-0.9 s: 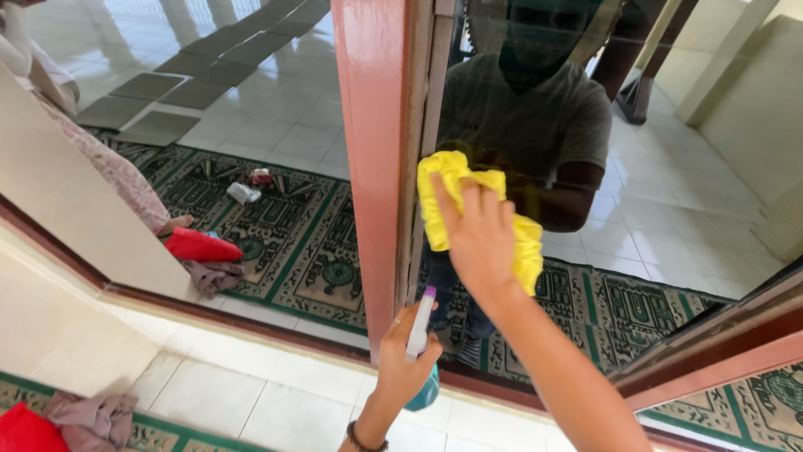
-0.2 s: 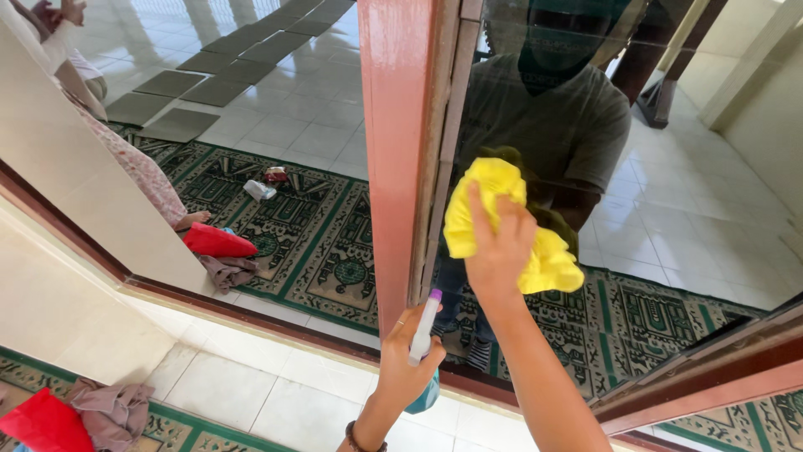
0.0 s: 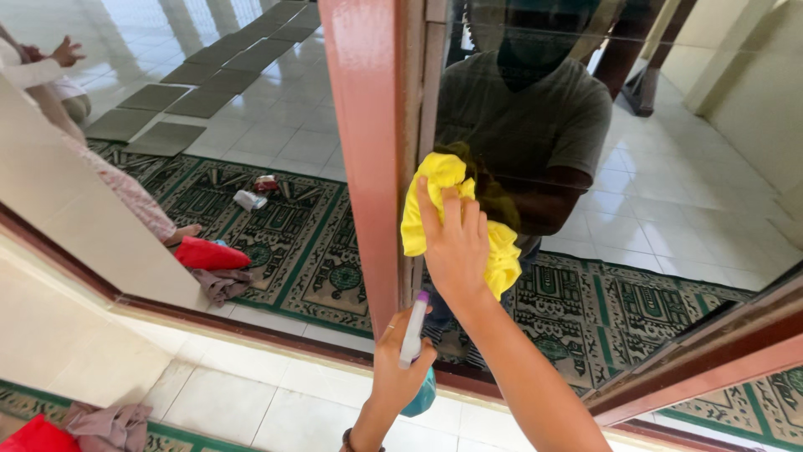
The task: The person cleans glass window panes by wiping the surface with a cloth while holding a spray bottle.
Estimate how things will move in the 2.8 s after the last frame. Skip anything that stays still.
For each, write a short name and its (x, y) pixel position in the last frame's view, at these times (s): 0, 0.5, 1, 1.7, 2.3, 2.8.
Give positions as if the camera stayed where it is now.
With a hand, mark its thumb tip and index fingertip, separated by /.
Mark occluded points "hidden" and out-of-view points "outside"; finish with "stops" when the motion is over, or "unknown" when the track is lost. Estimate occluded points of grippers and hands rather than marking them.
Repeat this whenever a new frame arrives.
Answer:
yellow cleaning cloth: (458, 223) (601, 310) (533, 272) (690, 316) (534, 276) (585, 253)
teal spray bottle with white and purple nozzle: (417, 357) (426, 361) (431, 357) (510, 358) (435, 363) (434, 367)
left hand: (425, 340)/(424, 305) (436, 348)/(439, 314) (438, 347)/(440, 313) (530, 347)/(531, 313) (445, 351)/(441, 303) (443, 354)/(443, 307)
right hand: (439, 219)/(424, 180) (570, 315)/(591, 295) (518, 283)/(506, 260) (679, 310)/(722, 297) (502, 284)/(491, 261) (546, 238)/(577, 218)

